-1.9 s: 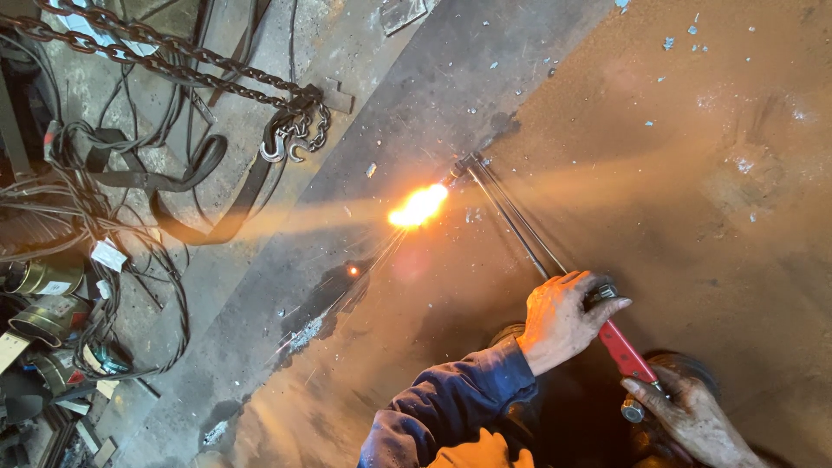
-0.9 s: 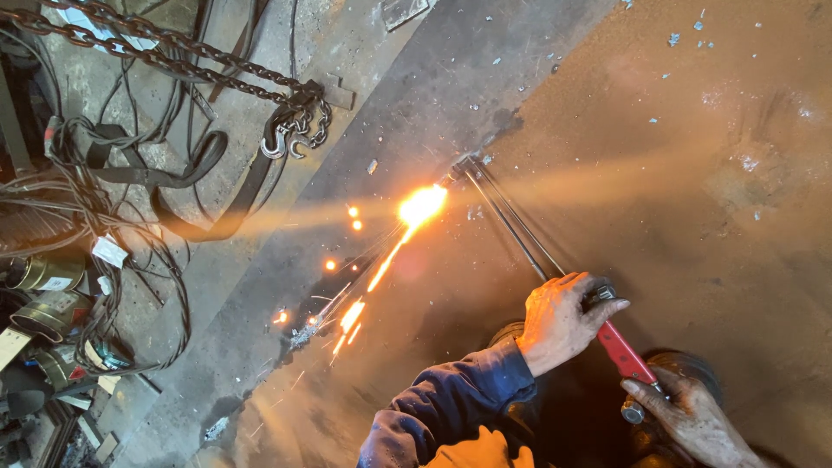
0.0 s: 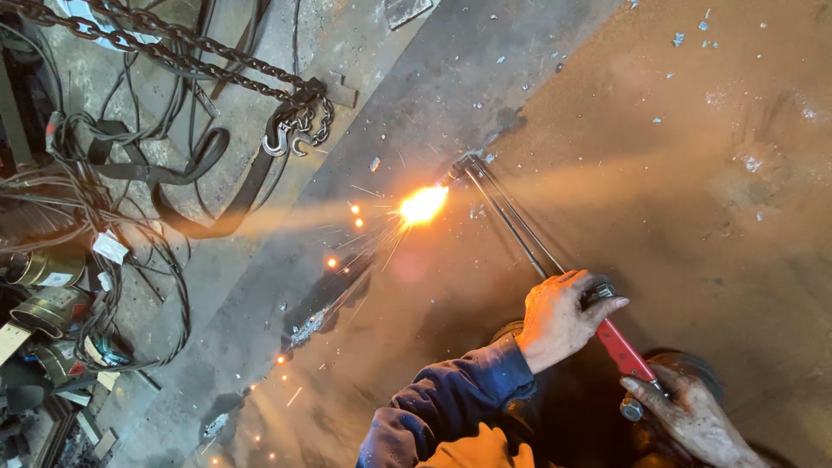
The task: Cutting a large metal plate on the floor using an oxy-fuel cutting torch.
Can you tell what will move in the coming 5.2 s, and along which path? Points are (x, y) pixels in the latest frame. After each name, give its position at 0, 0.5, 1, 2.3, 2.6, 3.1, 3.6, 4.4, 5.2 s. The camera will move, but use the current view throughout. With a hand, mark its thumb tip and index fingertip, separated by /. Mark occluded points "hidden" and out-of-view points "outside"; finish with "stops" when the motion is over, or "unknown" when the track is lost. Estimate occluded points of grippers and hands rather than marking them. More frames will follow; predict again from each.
left hand: (623, 305)/(603, 292) (617, 306)/(598, 292) (606, 306)/(597, 292) (612, 306)/(595, 295) (611, 306)/(594, 294) (610, 308)/(593, 299) (609, 306)/(590, 297) (610, 305)/(592, 296) (622, 301)/(601, 293)

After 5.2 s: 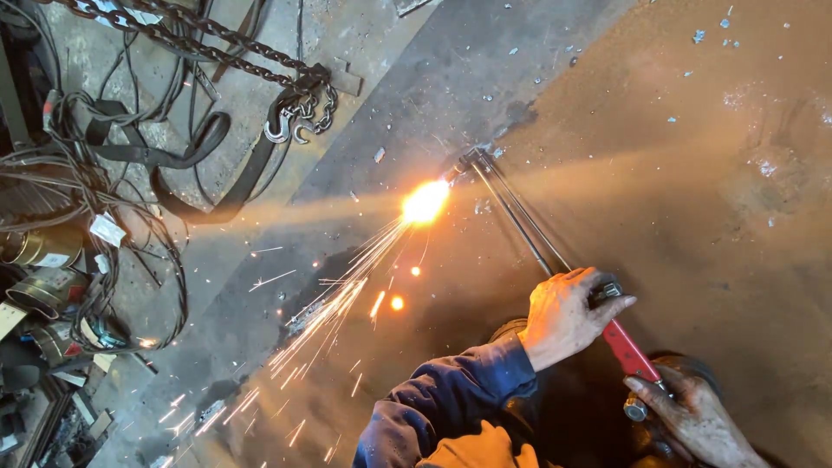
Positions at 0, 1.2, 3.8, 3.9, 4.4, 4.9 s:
oxy-fuel cutting torch with red handle: (586, 300) (589, 293) hidden (435, 411) (387, 411) (387, 414)
left hand: (630, 303)/(609, 293) (627, 301)/(611, 286) outside/(374, 450) outside/(347, 449) (375, 452)/(367, 424) (388, 442)/(387, 419)
right hand: (632, 384)/(635, 382) (651, 384)/(646, 373) unknown

